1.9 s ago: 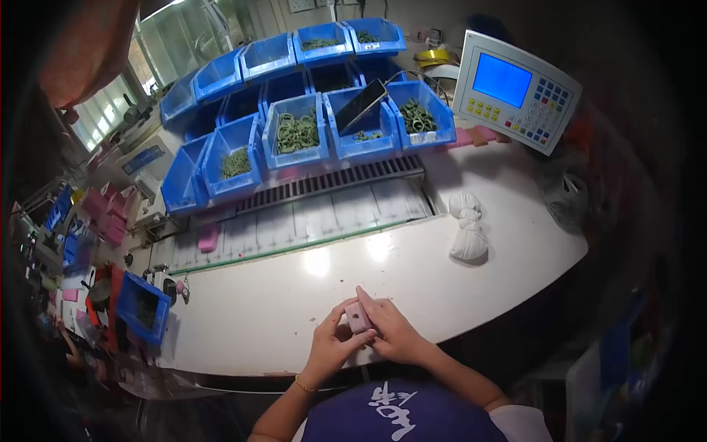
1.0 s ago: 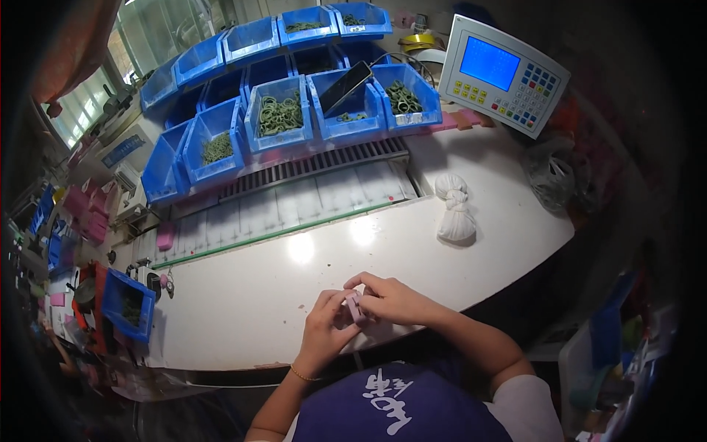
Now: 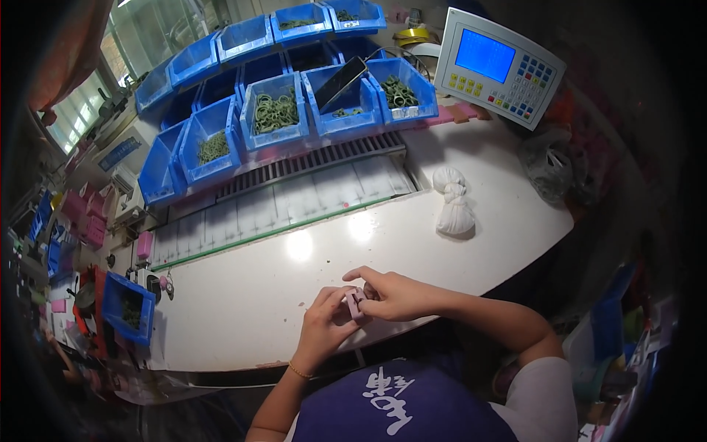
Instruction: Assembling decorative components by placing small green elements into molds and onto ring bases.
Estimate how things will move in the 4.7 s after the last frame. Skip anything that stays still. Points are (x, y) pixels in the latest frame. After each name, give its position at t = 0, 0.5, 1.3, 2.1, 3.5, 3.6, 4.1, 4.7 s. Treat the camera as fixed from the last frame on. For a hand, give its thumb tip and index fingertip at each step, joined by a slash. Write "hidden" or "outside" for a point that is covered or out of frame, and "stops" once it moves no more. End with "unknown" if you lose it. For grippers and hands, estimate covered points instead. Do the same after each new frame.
pale pink rubber mold: (355, 304) (354, 304) (357, 301) (359, 308) (357, 325) (357, 327) (365, 316) (352, 308)
green wax ring: hidden hidden hidden (344, 303) (352, 314) (349, 313) (368, 306) (358, 295)
left hand: (363, 320)/(354, 290) (363, 322)/(352, 290) (353, 307)/(347, 278) (339, 304)/(333, 278) (356, 330)/(345, 291) (347, 324)/(344, 290) (377, 334)/(378, 326) (364, 321)/(361, 305)
right hand: (362, 306)/(349, 282) (368, 306)/(350, 282) (362, 313)/(350, 287) (386, 315)/(374, 292) (391, 325)/(378, 300) (391, 323)/(379, 299) (376, 289)/(361, 270) (371, 306)/(367, 280)

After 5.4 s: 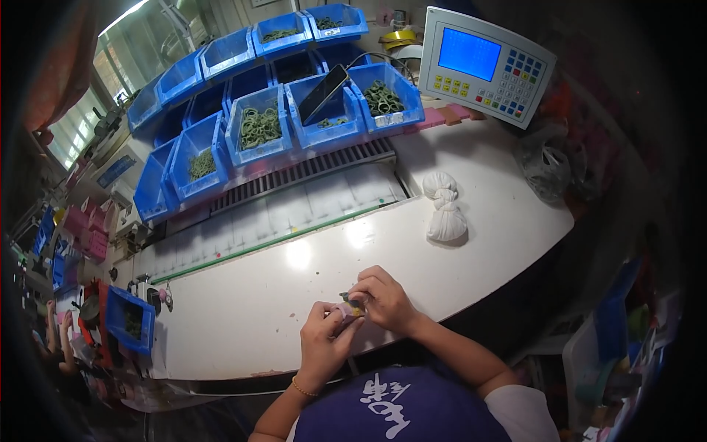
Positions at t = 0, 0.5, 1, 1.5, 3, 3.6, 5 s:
pale pink rubber mold: (347, 314) (307, 308) (281, 304) (274, 321) (308, 268) (304, 257) (315, 362)
green wax ring: (351, 299) (362, 261) stops
white cloth powder pouch: (445, 208) (445, 208) (445, 208) (445, 208) (345, 247) (367, 261) (436, 219)
left hand: (359, 323)/(352, 314) (329, 304)/(325, 281) (287, 279)/(314, 277) (287, 285)/(313, 279) (294, 240)/(321, 243) (283, 231)/(311, 227) (334, 266)/(344, 267)
right hand: (354, 293)/(356, 291) (356, 315)/(355, 297) (338, 339)/(329, 326) (332, 347)/(328, 334) (360, 269)/(340, 239) (385, 274)/(366, 249) (363, 295)/(354, 291)

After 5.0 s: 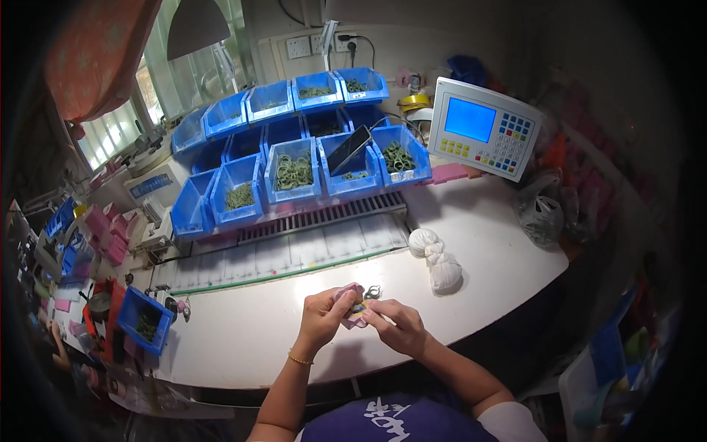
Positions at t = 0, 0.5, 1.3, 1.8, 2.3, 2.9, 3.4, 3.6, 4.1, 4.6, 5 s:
pale pink rubber mold: (353, 307) (355, 311) (366, 312) (293, 308) (276, 248) (263, 246) stops
green wax ring: (372, 293) (372, 293) (372, 293) (372, 293) (372, 293) (363, 312) (372, 327) (373, 332) (369, 330) stops
left hand: (350, 293)/(358, 296) (362, 318)/(358, 317) (362, 326)/(357, 310) (292, 323)/(283, 306) (282, 257)/(269, 247) (344, 314)/(352, 314) (361, 327)/(371, 323) (363, 334)/(371, 324) (366, 337)/(365, 315) (373, 345)/(361, 309) (367, 340)/(344, 315)
right hand: (372, 319)/(366, 312) (370, 320)/(362, 308) (370, 325)/(365, 309) (392, 298)/(388, 277) (374, 304)/(373, 283) (369, 321)/(371, 291) (380, 334)/(382, 322) (382, 336)/(383, 324) (386, 337)/(382, 331) (388, 340)/(381, 334) (379, 343)/(379, 332)

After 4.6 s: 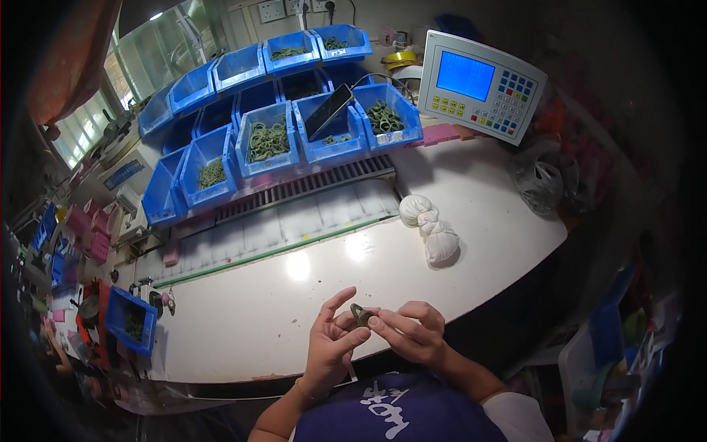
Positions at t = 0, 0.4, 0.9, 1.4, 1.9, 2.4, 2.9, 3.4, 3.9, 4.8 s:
green wax ring: (361, 315) (356, 318) (348, 322) (359, 311) (357, 313) (353, 308) (361, 186) hidden hidden hidden
white cloth powder pouch: (431, 229) (431, 229) (431, 229) (431, 229) (431, 229) (431, 229) (435, 226) (457, 225) stops
row of pink and orange molds: (437, 134) (437, 134) (437, 134) (437, 134) (437, 134) (437, 134) (437, 134) (437, 134) (442, 147) (449, 168)
left hand: (366, 331)/(350, 290) (359, 325)/(331, 302) (357, 326)/(324, 301) (358, 326)/(324, 294) (360, 330)/(328, 287) (355, 322)/(333, 289) (360, 201)/(352, 187) (409, 175)/(409, 154) (405, 153)/(398, 138) (433, 198)/(417, 169)
right hand: (382, 323)/(374, 320) (373, 329)/(372, 319) (365, 335)/(364, 330) (367, 327)/(368, 318) (382, 313)/(380, 304) (394, 288)/(392, 274) (454, 250)/(451, 226) (479, 164)/(482, 158) (469, 138)/(477, 127) (475, 142)/(482, 133)

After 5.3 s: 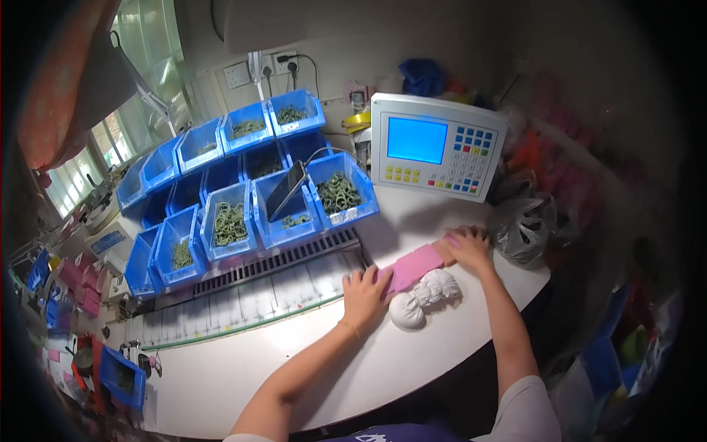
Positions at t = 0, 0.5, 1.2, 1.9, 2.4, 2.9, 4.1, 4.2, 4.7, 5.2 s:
white cloth powder pouch: (424, 297) (421, 312) (428, 313) (445, 307) stops
row of pink and orange molds: (412, 269) (291, 332) (250, 341) stops
orange rubber mold: (461, 240) (376, 302) (328, 316) (325, 357) (319, 365) (311, 382) (320, 386) (320, 386) (319, 385) (327, 384)
left hand: (395, 295)/(389, 271) (278, 359)/(264, 330) (283, 364)/(254, 333) (337, 379)/(329, 349) (333, 389)/(311, 357) (330, 386)/(308, 365) (337, 397)/(310, 359) (338, 398)/(311, 359) (336, 399)/(311, 357) (338, 399)/(320, 361)
right hand: (443, 247)/(448, 232) (340, 330)/(345, 294) (361, 321)/(362, 295) (335, 364)/(353, 327) (326, 387)/(316, 356) (312, 394)/(309, 365) (323, 382)/(307, 373) (320, 382)/(307, 374) (324, 382)/(309, 369) (333, 352)/(322, 356)

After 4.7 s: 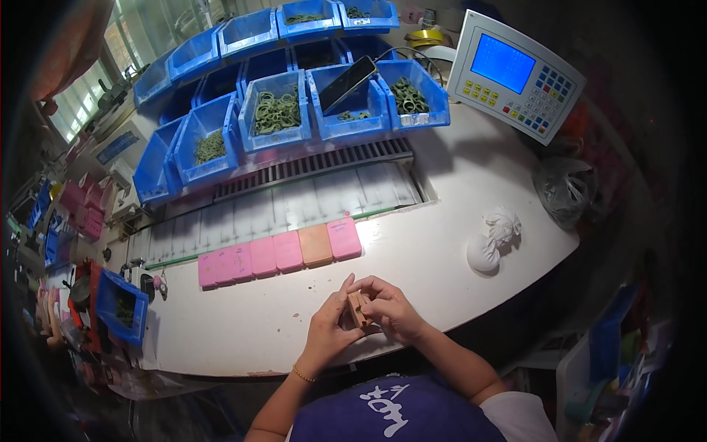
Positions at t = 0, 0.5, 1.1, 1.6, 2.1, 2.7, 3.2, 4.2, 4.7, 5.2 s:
orange rubber mold: (359, 309) (367, 308) (309, 280) (344, 308) (344, 313) (341, 315) (355, 306) (352, 313) (319, 316) (281, 390)
small green wax piece with stem: hidden hidden hidden hidden hidden (332, 316) (345, 303) (369, 277) stops
left hand: (371, 328)/(352, 275) (374, 328)/(363, 281) (321, 304)/(334, 291) (353, 323)/(339, 290) (358, 324)/(339, 291) (329, 323)/(322, 296) (367, 319)/(358, 290) (351, 327)/(338, 299) (316, 332)/(313, 291) (265, 368)/(301, 367)
right hand: (366, 306)/(350, 289) (379, 272)/(364, 275) (381, 292)/(371, 275) (349, 324)/(345, 291) (346, 302)/(339, 283) (369, 299)/(363, 284) (367, 308)/(370, 299) (372, 282)/(372, 279) (344, 327)/(347, 309) (366, 329)/(385, 292)

